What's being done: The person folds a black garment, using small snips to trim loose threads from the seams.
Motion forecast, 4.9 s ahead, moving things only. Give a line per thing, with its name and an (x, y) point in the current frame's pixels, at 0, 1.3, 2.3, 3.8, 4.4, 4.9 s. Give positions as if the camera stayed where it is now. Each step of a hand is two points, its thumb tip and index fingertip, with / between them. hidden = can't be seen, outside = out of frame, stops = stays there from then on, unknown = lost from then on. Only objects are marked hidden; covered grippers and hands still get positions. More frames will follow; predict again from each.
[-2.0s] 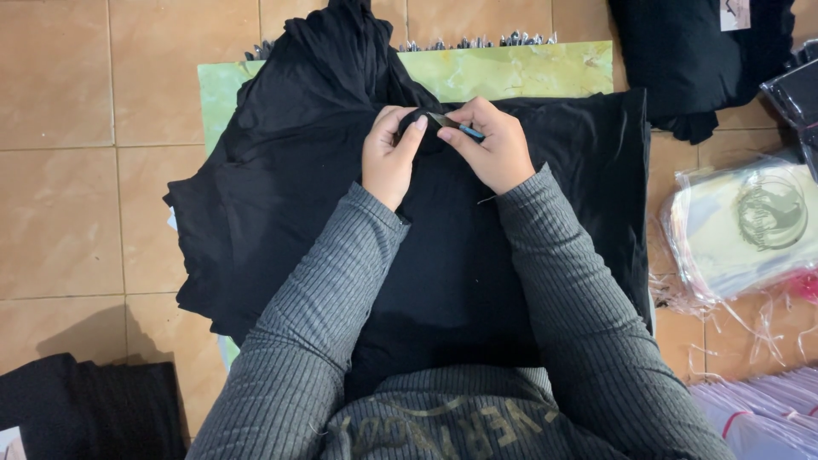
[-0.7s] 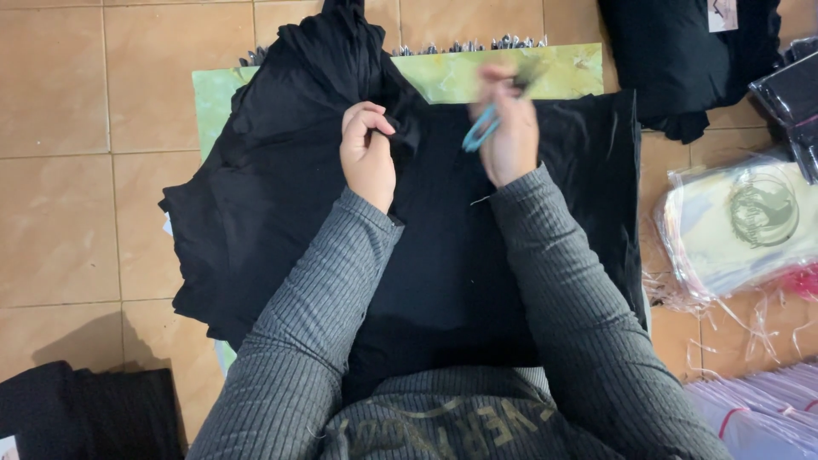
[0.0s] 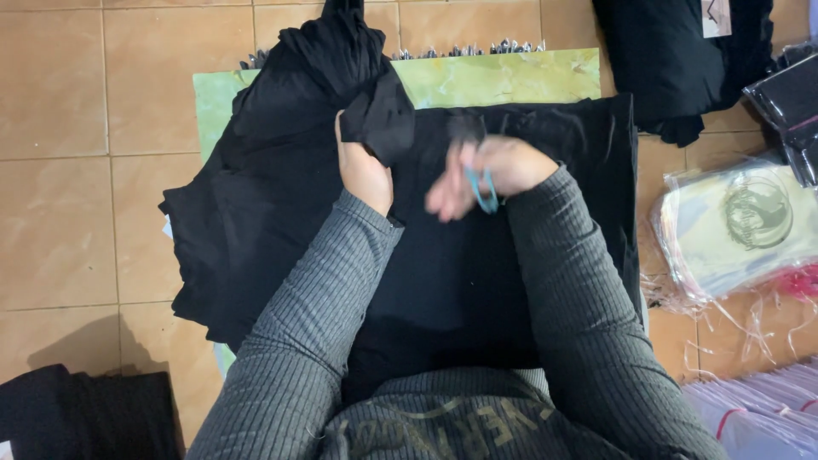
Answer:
black long-sleeved shirt: (424, 243) (440, 234) (415, 251) stops
small blue-handled thread snips: (478, 172) (557, 90) hidden (707, 260) (545, 226) (612, 195)
left hand: (357, 114)/(375, 102) (424, 140)/(435, 96) (384, 253)/(373, 208) (325, 324)/(295, 281) (339, 262)/(310, 218) (274, 237)/(235, 197)
right hand: (464, 138)/(451, 173) (555, 70)/(562, 35) (581, 214)/(570, 212) (692, 265)/(704, 249) (560, 247)/(554, 210) (614, 213)/(627, 175)

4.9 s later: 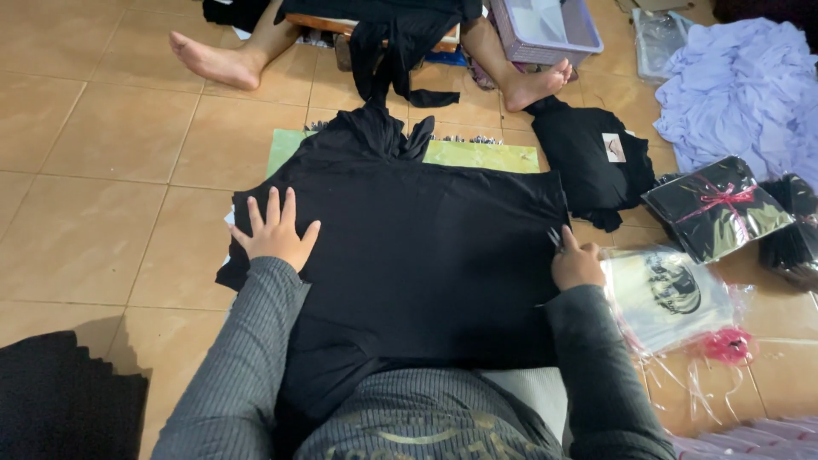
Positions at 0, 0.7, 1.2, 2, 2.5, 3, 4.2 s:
black long-sleeved shirt: (409, 266) (409, 263) (405, 261) (379, 237) (360, 221) (389, 218) (389, 218)
small blue-handled thread snips: (557, 240) (519, 178) (521, 171) (522, 155) (534, 152) (557, 255) (593, 320)
left hand: (313, 223)/(291, 193) (322, 157)/(294, 170) (328, 157)/(297, 151) (327, 149)/(322, 115) (303, 186)/(266, 153) (312, 181)/(278, 146) (225, 248)/(186, 243)
right hand: (560, 253)/(566, 227) (523, 189)/(528, 172) (523, 183)/(531, 171) (528, 161)/(533, 151) (536, 157)/(546, 143) (558, 270)/(565, 242) (604, 324)/(607, 322)

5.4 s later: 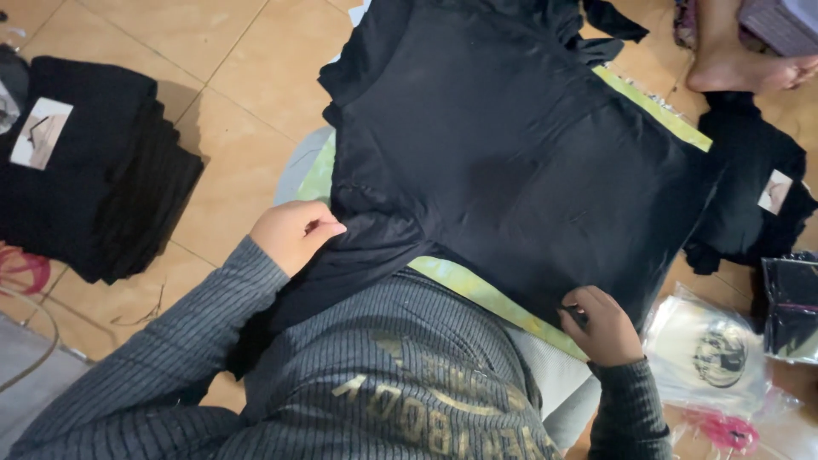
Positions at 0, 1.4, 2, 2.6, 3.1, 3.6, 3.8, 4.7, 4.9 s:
black long-sleeved shirt: (498, 166) (501, 157) (502, 158) (514, 172) (501, 167) (509, 166) (514, 169) (510, 169) (507, 171)
left hand: (341, 226)/(332, 227) (310, 197)/(286, 208) (273, 294)/(269, 290) (426, 79)/(417, 33) (401, 80)/(390, 65) (377, 93)/(365, 100) (360, 129)/(347, 128) (382, 150)/(367, 144) (371, 156)/(358, 146)
right hand: (559, 315)/(565, 304) (573, 304)/(572, 288) (632, 330)/(625, 314) (677, 258)/(698, 248) (675, 274)/(694, 268) (669, 279)/(665, 264) (669, 299)/(667, 290) (657, 304)/(664, 302) (650, 312)/(660, 308)

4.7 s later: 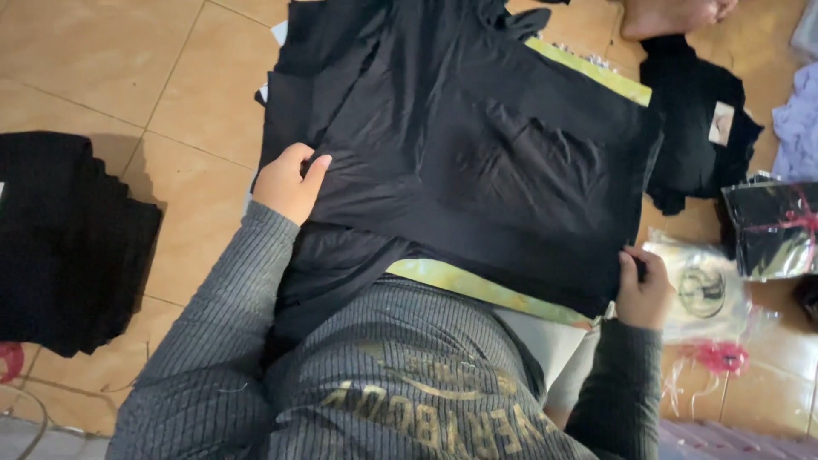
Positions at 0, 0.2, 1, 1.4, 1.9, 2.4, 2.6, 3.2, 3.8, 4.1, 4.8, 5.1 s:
black long-sleeved shirt: (460, 153) (458, 156) (484, 145) (484, 145) (479, 151) (476, 152) (479, 150) (475, 150) (456, 161) stops
left hand: (328, 160)/(313, 157) (319, 168)/(305, 161) (397, 215)/(395, 164) (353, 177)/(338, 122) (333, 165)/(320, 125) (331, 166)/(312, 139) (332, 164)/(313, 139) (329, 164)/(312, 138) (315, 175)/(298, 172) (319, 176)/(306, 186) (352, 178)/(327, 128) (376, 180)/(358, 126)
right hand: (627, 254)/(634, 251) (622, 263)/(631, 257) (496, 259)/(520, 217) (620, 271)/(623, 242) (622, 262)/(619, 261) (632, 271)/(625, 262) (603, 274)/(619, 282) (640, 276)/(635, 260) (609, 253)/(627, 265) (626, 257)/(630, 276) (603, 245)/(640, 222) (462, 176)/(459, 155)

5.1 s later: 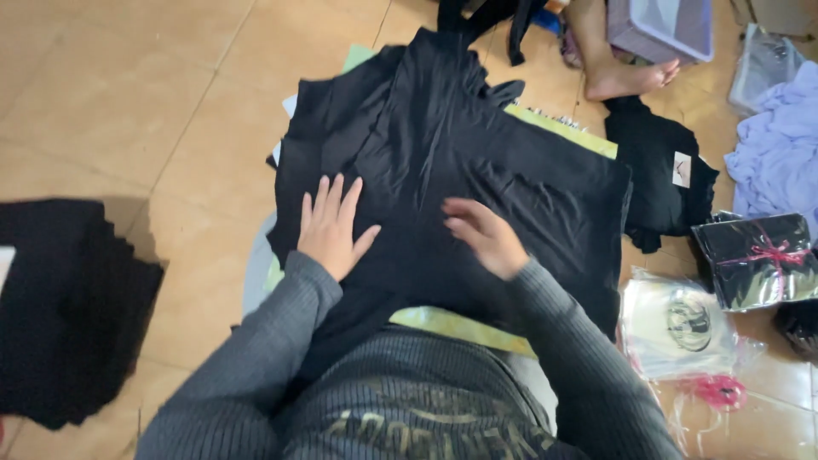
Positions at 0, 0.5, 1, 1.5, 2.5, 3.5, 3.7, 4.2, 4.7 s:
black long-sleeved shirt: (447, 204) (432, 211) (436, 209) (457, 200) (463, 185) stops
left hand: (376, 225)/(360, 179) (371, 237)/(347, 181) (341, 209)/(340, 200) (330, 225)/(340, 232) (434, 256)/(435, 200) (436, 255)/(438, 200) (453, 240)/(453, 203) (585, 225)/(593, 223) (580, 245)/(577, 236)
right hand: (453, 220)/(449, 201) (428, 90)/(435, 92) (600, 52)/(612, 39) (598, 286)/(575, 273) (600, 264)/(612, 256) (675, 307)/(672, 299) (665, 299)/(668, 294) (621, 346)/(622, 346) (585, 354)/(596, 362)

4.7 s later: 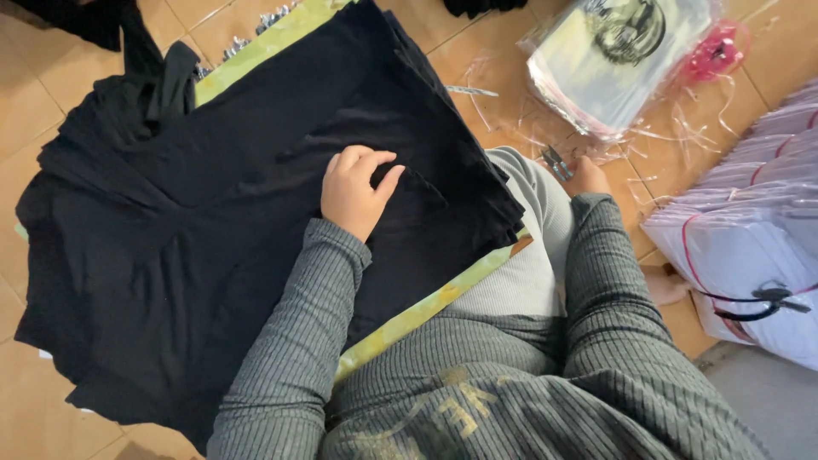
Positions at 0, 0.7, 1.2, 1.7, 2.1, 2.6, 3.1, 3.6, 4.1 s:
small blue-handled thread snips: (557, 164) (615, 133) (613, 134) (459, 177) (404, 215) (400, 192) (406, 190) (410, 186) hidden
left hand: (401, 167)/(393, 158) (411, 179)/(411, 166) (408, 179)/(410, 174) (381, 162)/(386, 158) (379, 161)/(383, 158) (383, 164)/(388, 163) (385, 166)/(389, 171) (389, 171)/(392, 178) (329, 162)/(299, 115)
right hand: (551, 174)/(568, 169) (610, 132)/(615, 123) (622, 111)/(592, 119) (451, 187)/(465, 159) (413, 219)/(419, 198) (410, 203)/(420, 185) (414, 197)/(422, 188) (415, 192)/(424, 182) (436, 141)/(433, 149)

